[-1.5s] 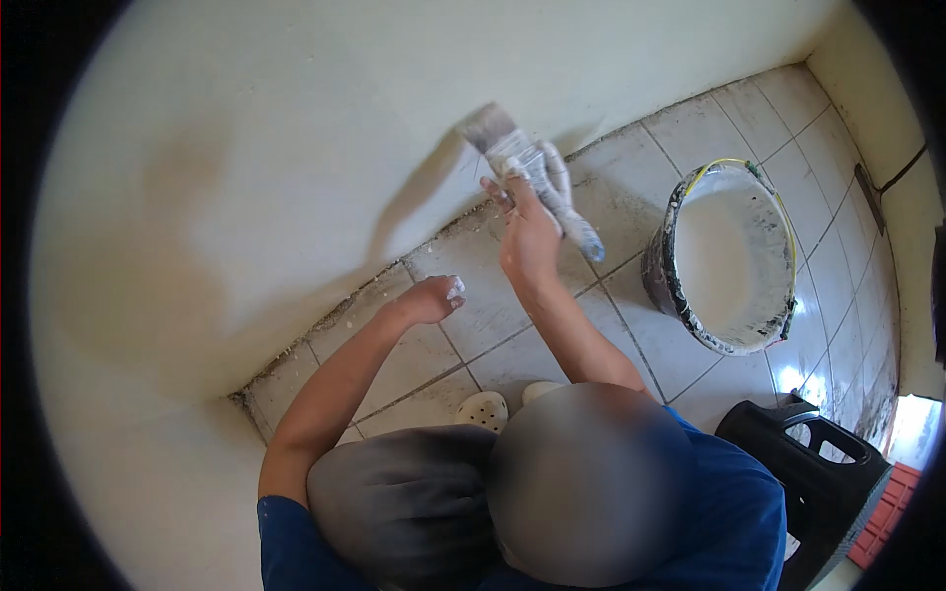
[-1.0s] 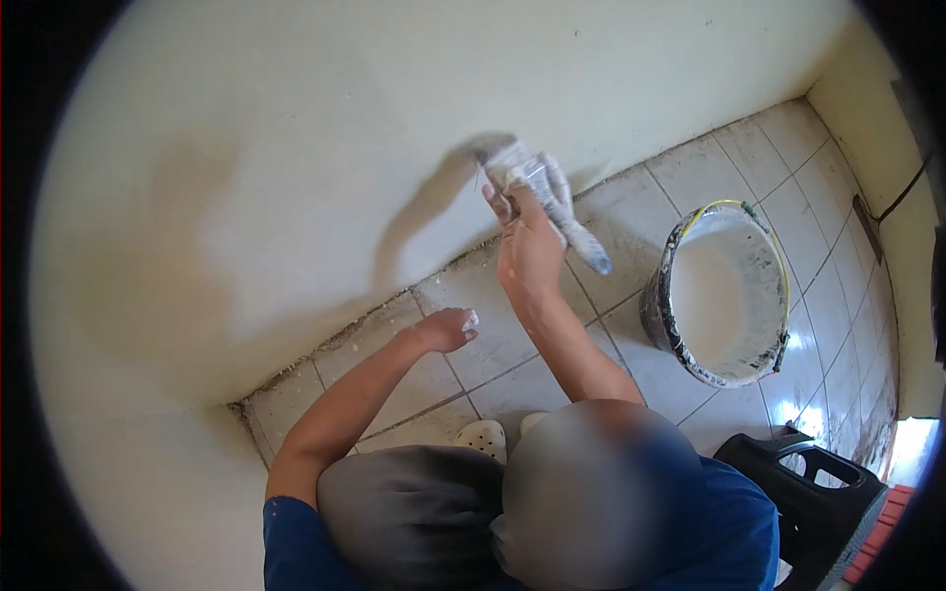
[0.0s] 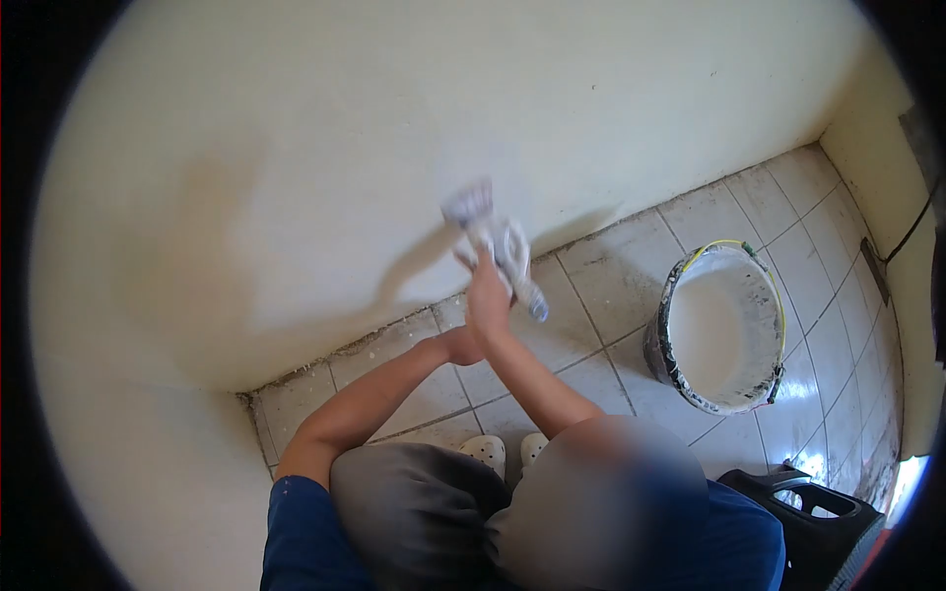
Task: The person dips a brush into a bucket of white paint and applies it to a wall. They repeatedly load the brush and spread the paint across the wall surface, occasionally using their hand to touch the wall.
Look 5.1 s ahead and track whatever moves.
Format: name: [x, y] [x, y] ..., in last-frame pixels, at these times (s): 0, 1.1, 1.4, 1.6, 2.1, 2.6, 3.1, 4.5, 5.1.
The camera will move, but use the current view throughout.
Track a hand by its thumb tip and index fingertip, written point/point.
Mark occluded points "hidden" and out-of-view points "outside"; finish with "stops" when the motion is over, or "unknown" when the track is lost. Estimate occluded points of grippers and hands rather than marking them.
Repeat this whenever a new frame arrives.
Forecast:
paint-covered brush: [495, 244] [621, 149] [564, 248] [559, 292] [536, 283] [542, 273] [583, 239] [728, 339] [742, 328]
left hand: [493, 352]/[504, 343] [502, 351]/[498, 342] [502, 351]/[498, 343] [495, 354]/[492, 345] [484, 354]/[480, 345] [492, 352]/[488, 345] [499, 347]/[494, 341] [647, 377]/[677, 343] [601, 356]/[613, 328]
right hand: [480, 249]/[497, 232] [609, 132]/[625, 119] [557, 242]/[571, 232] [549, 283]/[563, 275] [524, 271]/[539, 265] [529, 260]/[544, 254] [572, 225]/[591, 216] [721, 342]/[721, 326] [746, 326]/[749, 305]

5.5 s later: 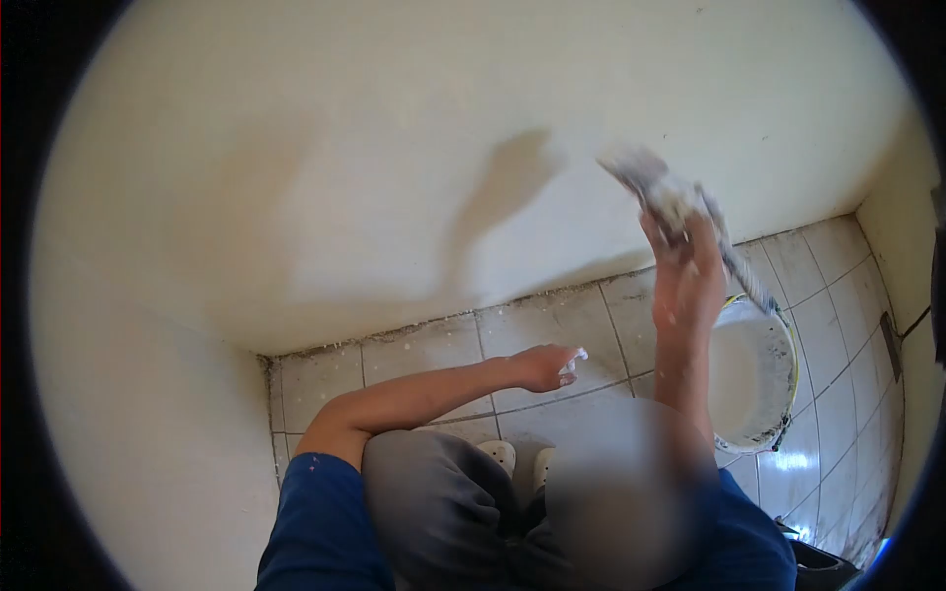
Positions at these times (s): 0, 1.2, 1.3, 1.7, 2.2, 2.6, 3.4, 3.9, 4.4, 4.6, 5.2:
paint-covered brush: [684, 214] [638, 291] [635, 298] [701, 186] [714, 197] [639, 296] [619, 298] [617, 227] [660, 102] [564, 255] [556, 212]
left hand: [573, 378]/[580, 357] [559, 361]/[562, 344] [564, 363]/[567, 346] [565, 355]/[565, 344] [560, 357]/[558, 349] [559, 351]/[556, 345] [555, 349]/[553, 341] [552, 347]/[551, 336] [550, 349]/[553, 339] [545, 351]/[547, 338] [552, 366]/[564, 347]
right hand: [695, 210]/[691, 185] [628, 276]/[644, 277] [630, 280]/[643, 281] [697, 170]/[709, 164] [703, 176]/[697, 169] [632, 282]/[641, 282] [610, 283]/[622, 283] [612, 209]/[625, 207] [640, 70]/[631, 51] [560, 245]/[573, 239] [542, 206]/[563, 197]

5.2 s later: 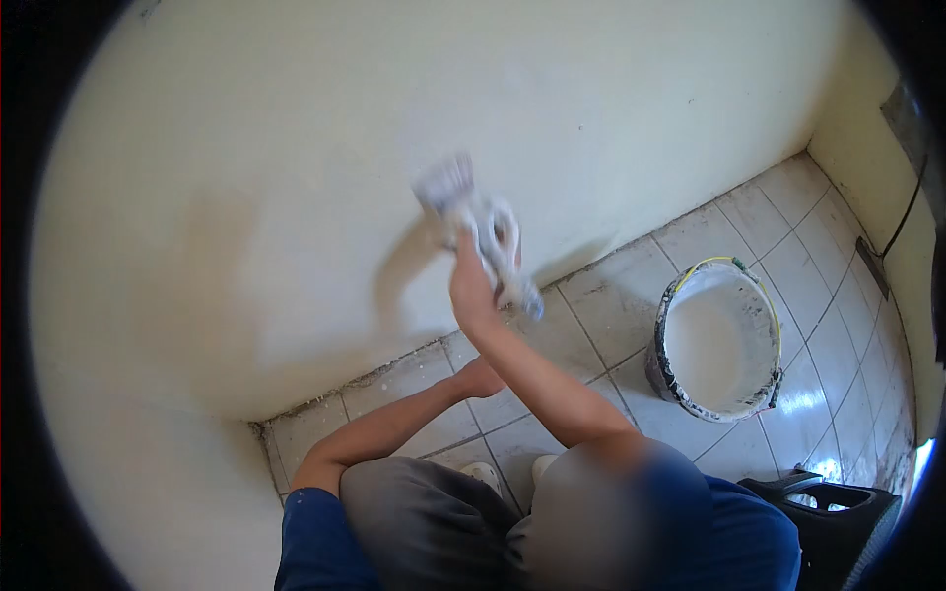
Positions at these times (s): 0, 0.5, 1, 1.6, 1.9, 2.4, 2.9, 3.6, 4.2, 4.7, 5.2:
paint-covered brush: [479, 233] [566, 185] [588, 289] [588, 287] [593, 283] [631, 314] [741, 333] [743, 388] [755, 376] [781, 358] [748, 330]
paint bucket with yellow handle: [715, 340] [715, 340] [715, 340] [715, 340] [715, 340] [715, 340] [715, 340] [715, 340] [719, 337] [739, 324] [746, 345]
left hand: [520, 379]/[528, 358] [507, 396]/[503, 384] [517, 375]/[514, 365] [523, 365]/[519, 359] [534, 361]/[531, 354] [531, 355]/[531, 348] [507, 325]/[510, 316] [623, 337]/[619, 333] [668, 326]/[656, 341] [694, 337]/[686, 347] [673, 363]/[670, 366]
right hand: [463, 231]/[483, 216] [548, 175]/[545, 152] [580, 277]/[591, 272] [581, 269]/[592, 266] [587, 270]/[596, 268] [611, 308]/[627, 285] [723, 325]/[737, 300] [734, 381]/[749, 367] [747, 369]/[763, 358] [774, 353]/[785, 342] [740, 341]/[741, 319]

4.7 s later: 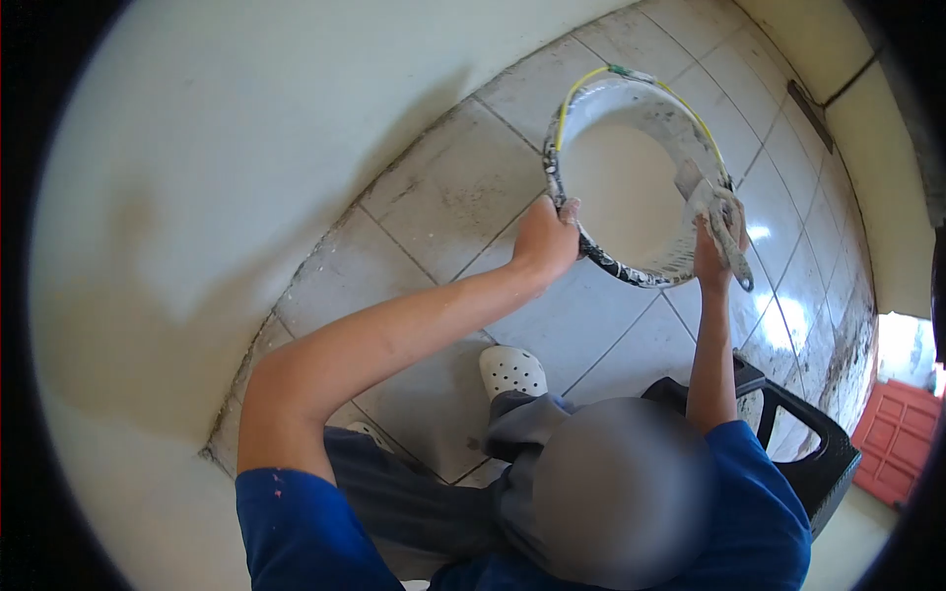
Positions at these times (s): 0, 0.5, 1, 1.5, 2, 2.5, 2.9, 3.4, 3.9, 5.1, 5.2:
paint-covered brush: [714, 219] [655, 181] [630, 222] [665, 182] [496, 118] hidden [225, 78] hidden hidden [160, 223] [189, 231]
paint bucket with yellow handle: [639, 177] [655, 203] stops
left hand: [569, 202]/[560, 218] [539, 246]/[539, 250] [370, 338]/[371, 338] [390, 348]/[382, 343] [296, 283]/[294, 263] unknown
right hand: [702, 211]/[716, 195] [644, 198]/[639, 166] [633, 224]/[631, 209] [652, 184]/[648, 179] [484, 102]/[479, 73] unknown

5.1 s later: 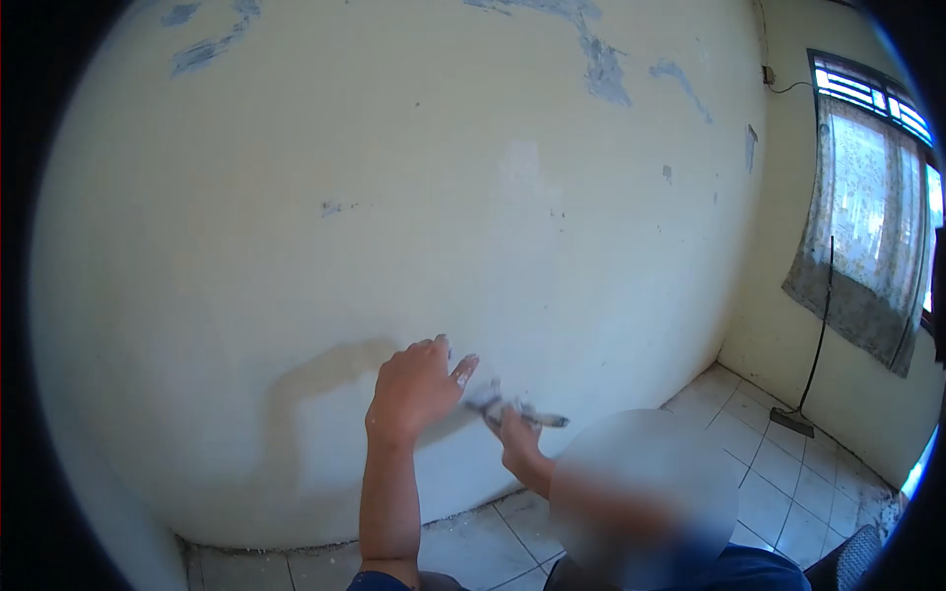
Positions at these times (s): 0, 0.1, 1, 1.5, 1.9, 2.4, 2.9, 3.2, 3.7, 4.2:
paint-covered brush: [514, 411] [524, 421] [499, 253] [478, 433] [501, 175] [440, 286] [454, 448] [577, 449] [687, 489] [656, 500]
left hand: [471, 360]/[441, 364] [473, 361]/[443, 367] [464, 368]/[432, 381] [468, 374]/[435, 386] [450, 365]/[418, 380] [393, 358]/[360, 380] [410, 353]/[373, 375] [550, 411]/[517, 414] [616, 520]/[623, 500] [631, 514]/[640, 497]
right hand: [503, 400]/[523, 402] [510, 412]/[527, 410] [506, 262]/[470, 243] [491, 436]/[459, 433] [491, 178]/[475, 152] [441, 302]/[414, 284] [454, 446]/[432, 438] [566, 462]/[554, 448] [677, 492]/[679, 485] [650, 505]/[649, 498]

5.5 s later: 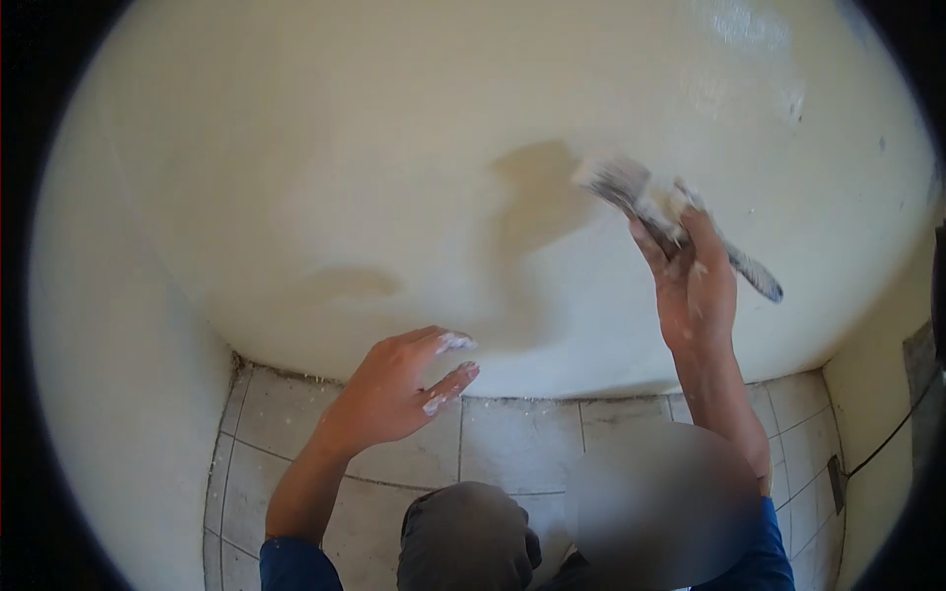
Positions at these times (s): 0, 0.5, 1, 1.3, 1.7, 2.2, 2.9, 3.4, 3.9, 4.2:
paint-covered brush: [677, 229] [607, 125] [595, 140] [561, 239] outside hidden hidden [513, 167] [477, 261] outside
left hand: [474, 372]/[468, 348] [478, 324]/[472, 308] [461, 326]/[459, 307] [443, 307]/[436, 283] [457, 296]/[448, 272] [445, 305]/[434, 278] [441, 290]/[431, 268] [334, 297]/[332, 285] [359, 282]/[339, 252] [318, 286]/[301, 266]
right hand: [689, 207]/[671, 185] [578, 113]/[603, 88] [596, 142]/[545, 100] [558, 234]/[508, 211] [647, 11]/outside unknown

